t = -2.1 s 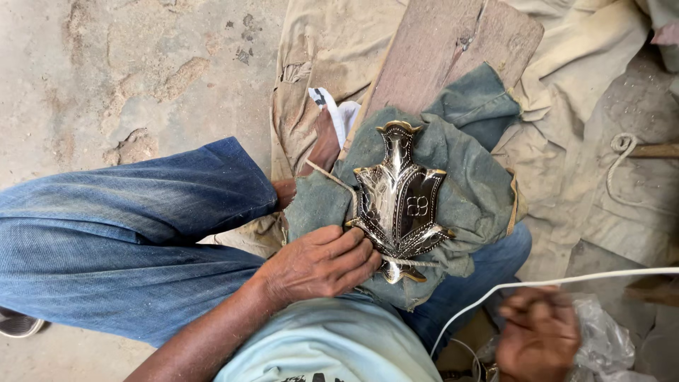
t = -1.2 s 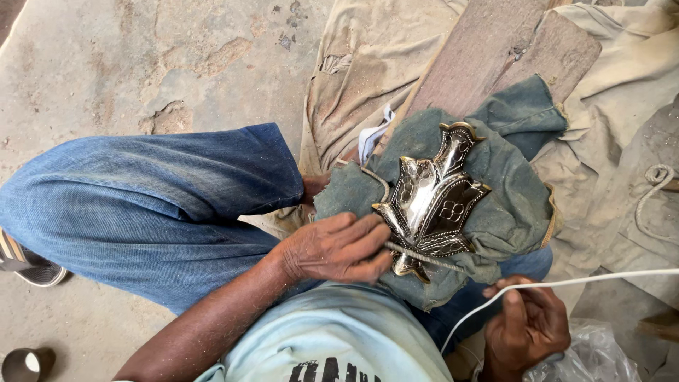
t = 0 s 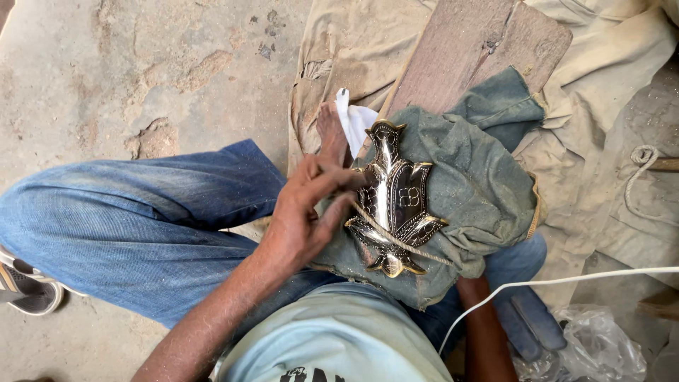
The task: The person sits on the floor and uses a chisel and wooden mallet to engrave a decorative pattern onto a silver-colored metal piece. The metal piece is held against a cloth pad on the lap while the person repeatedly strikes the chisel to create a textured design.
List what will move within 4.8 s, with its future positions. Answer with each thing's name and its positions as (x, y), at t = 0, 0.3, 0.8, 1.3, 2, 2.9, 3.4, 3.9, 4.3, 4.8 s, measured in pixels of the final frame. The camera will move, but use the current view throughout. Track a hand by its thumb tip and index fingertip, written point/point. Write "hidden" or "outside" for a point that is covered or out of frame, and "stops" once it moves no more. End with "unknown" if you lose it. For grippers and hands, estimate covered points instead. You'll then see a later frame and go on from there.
dark steel chisel: (346, 178) (411, 156) (468, 182) (478, 205) (482, 227) (476, 205) (459, 184) (459, 177) (447, 169) (463, 189)
flat wooden mallet: hidden hidden (543, 269) (555, 278) (598, 300) (577, 251) (547, 219) (598, 242) (609, 218) (568, 216)
left hand: (350, 201)/(359, 180) (412, 182)/(394, 176) (444, 202)/(486, 167) (464, 203)/(517, 191) (447, 225)/(503, 224) (453, 208)/(505, 191) (430, 197)/(469, 168) (438, 201)/(464, 163) (436, 195)/(444, 161) (439, 202)/(475, 166)
right hand: (453, 239)/(462, 227) (463, 218)/(470, 204) (510, 278)/(524, 273) (495, 290)/(512, 288) (499, 284)/(513, 290) (512, 276)/(527, 263) (534, 258)/(550, 250) (563, 237)/(589, 221) (552, 253)/(581, 225) (536, 263)/(543, 243)

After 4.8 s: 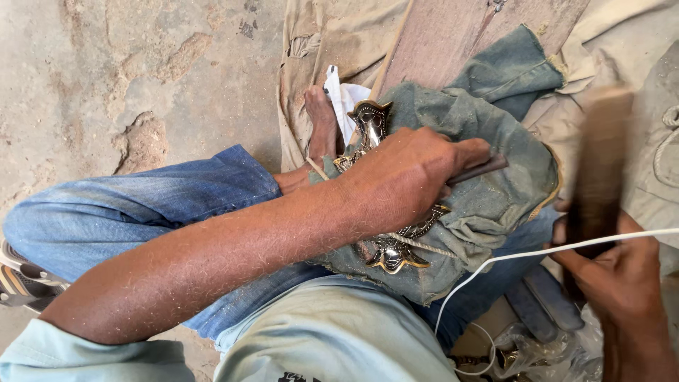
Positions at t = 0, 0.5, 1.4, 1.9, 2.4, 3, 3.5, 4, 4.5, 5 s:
dark steel chisel: (473, 172) (465, 135) (382, 158) (375, 169) (457, 133) (467, 131) (490, 175) (482, 159) (473, 158) (435, 127)
flat wooden mallet: (596, 191) (598, 254) (445, 118) (431, 118) (643, 151) (648, 136) (565, 218) (602, 267) (565, 178) (562, 79)
left hand: (446, 187)/(487, 146) (451, 169)/(483, 123) (396, 174)/(377, 167) (394, 179)/(372, 174) (448, 161)/(477, 111) (451, 163)/(476, 108) (461, 197)/(522, 157) (462, 185)/(503, 151) (461, 180)/(485, 152) (428, 157)/(435, 105)
right hand: (556, 243)/(565, 222) (544, 260)/(569, 244) (547, 115)/(483, 65) (545, 108)/(474, 57) (554, 213)/(581, 194) (563, 217)/(582, 206) (528, 272)/(543, 254) (558, 272)/(589, 256) (561, 222)/(577, 181) (572, 159)/(582, 118)

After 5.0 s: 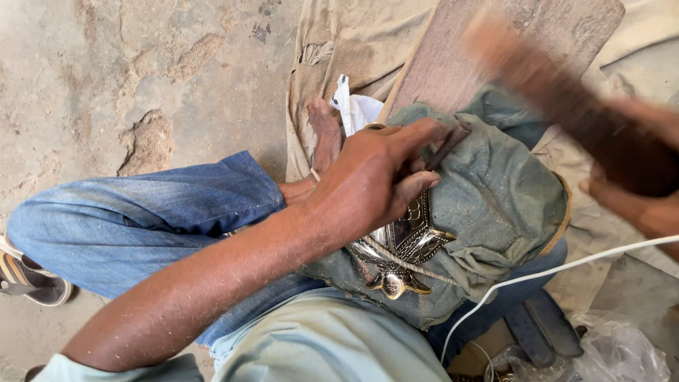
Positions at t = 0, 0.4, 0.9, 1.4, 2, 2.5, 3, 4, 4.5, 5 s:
dark steel chisel: (445, 150) (405, 145) (403, 152) (444, 153) (481, 200) (485, 197) (452, 145) (391, 149) (413, 141) (441, 147)
flat wooden mallet: (573, 106) (510, 91) (533, 72) (650, 143) (560, 232) (573, 249) (655, 171) (562, 19) outside (561, 140)
left hand: (435, 179)/(447, 128) (416, 175)/(401, 139) (420, 172)/(400, 154) (435, 188)/(451, 133) (452, 216)/(503, 189) (468, 206)/(510, 194) (443, 175)/(460, 123) (405, 176)/(386, 152) (418, 174)/(405, 125) (428, 176)/(440, 128)
right hand: (577, 187)/(590, 147) (592, 162)/(608, 140) (601, 124)/(619, 123) (576, 193)/(603, 195) (544, 283)/(564, 268) (522, 288)/(540, 280) (583, 230)/(594, 235) (526, 74)/(563, 68) (605, 102)/(640, 107) (586, 207)/(599, 183)

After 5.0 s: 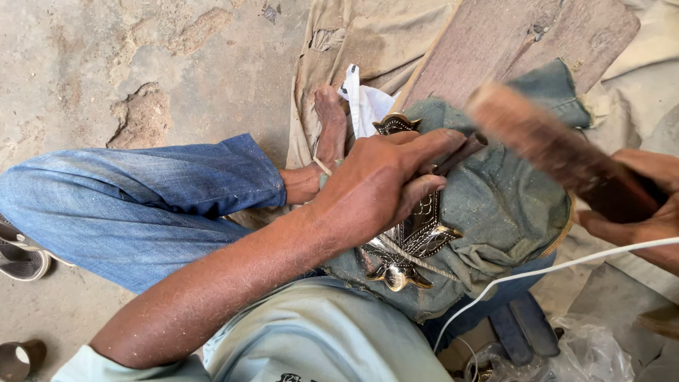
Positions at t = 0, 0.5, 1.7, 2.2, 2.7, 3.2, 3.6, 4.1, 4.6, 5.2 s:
dark steel chisel: (458, 156) (481, 204) (381, 157) (398, 158) (435, 158) (479, 192) (476, 227) (457, 211) (487, 217) (473, 177)
flat wooden mallet: (562, 154) (608, 216) (586, 139) (479, 78) (564, 129) (643, 202) (554, 256) outside (459, 317) (577, 292)
left hand: (442, 184)/(460, 136) (462, 224)/(513, 189) (404, 175)/(377, 164) (413, 176)/(390, 172) (433, 190)/(427, 153) (455, 214)/(491, 179) (451, 237)/(498, 224) (439, 236)/(453, 208) (441, 245)/(495, 218) (449, 210)/(478, 172)
right hand: (583, 221)/(597, 198) (551, 246)/(571, 237) (642, 228)/(661, 214) (552, 128)/(522, 83) (604, 149)/(626, 128) (578, 255)/(608, 247) (538, 284)/(554, 286) (513, 354)/(540, 351) (429, 335)/(445, 331) (502, 305)/(518, 293)

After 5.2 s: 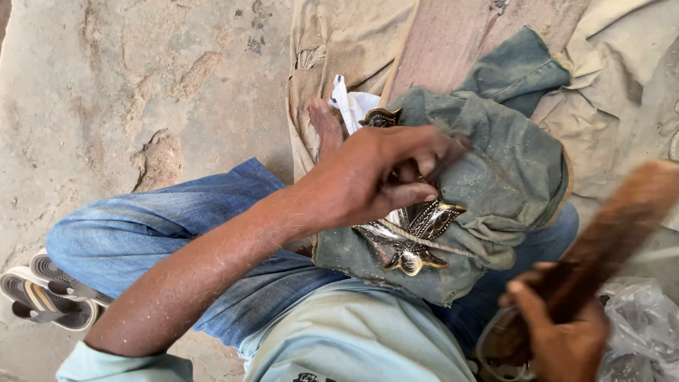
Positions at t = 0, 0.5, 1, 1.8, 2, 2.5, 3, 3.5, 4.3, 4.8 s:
dark steel chisel: (448, 161) (472, 192) (471, 190) (456, 155) (396, 44) (413, 152) (454, 211) (451, 227) (394, 154) (391, 152)
flat wooden mallet: (594, 260) (595, 309) (547, 287) (565, 282) (569, 281) (578, 278) (570, 289) (572, 335) (628, 307) (617, 95)
left hand: (431, 197)/(452, 155) (444, 216)/(493, 187) (437, 207)/(485, 181) (438, 188)/(447, 150) (406, 119)/(400, 91) (408, 174)/(417, 145) (429, 225)/(474, 202) (419, 232)/(476, 219) (400, 186)/(380, 161) (394, 185)/(383, 151)
right hand: (519, 286)/(534, 272) (542, 289)/(579, 291) (510, 295)/(523, 270) unknown

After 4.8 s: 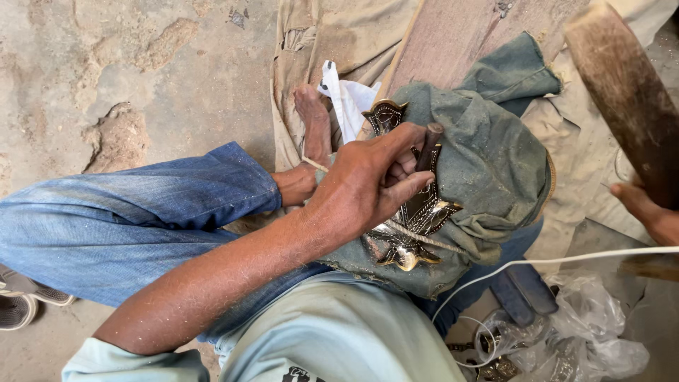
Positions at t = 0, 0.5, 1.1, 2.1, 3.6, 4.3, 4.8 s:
dark steel chisel: (429, 150) (442, 159) (482, 204) (489, 211) (393, 168) (442, 160) (475, 192)
flat wooden mallet: (628, 106) (534, 145) (608, 218) (606, 231) (483, 62) (617, 151) (547, 195)
left hand: (429, 183)/(422, 149) (434, 189)/(444, 148) (457, 224)/(506, 190) (454, 224)/(514, 200) (410, 186)/(391, 158) (431, 190)/(436, 148) (449, 215)/(487, 176)
right hand: (596, 187)/(621, 163) (568, 183)/(574, 167) (546, 229)/(560, 227) (545, 221)/(558, 218) (556, 79)/(537, 56) (570, 182)/(569, 170) (550, 206)/(562, 206)

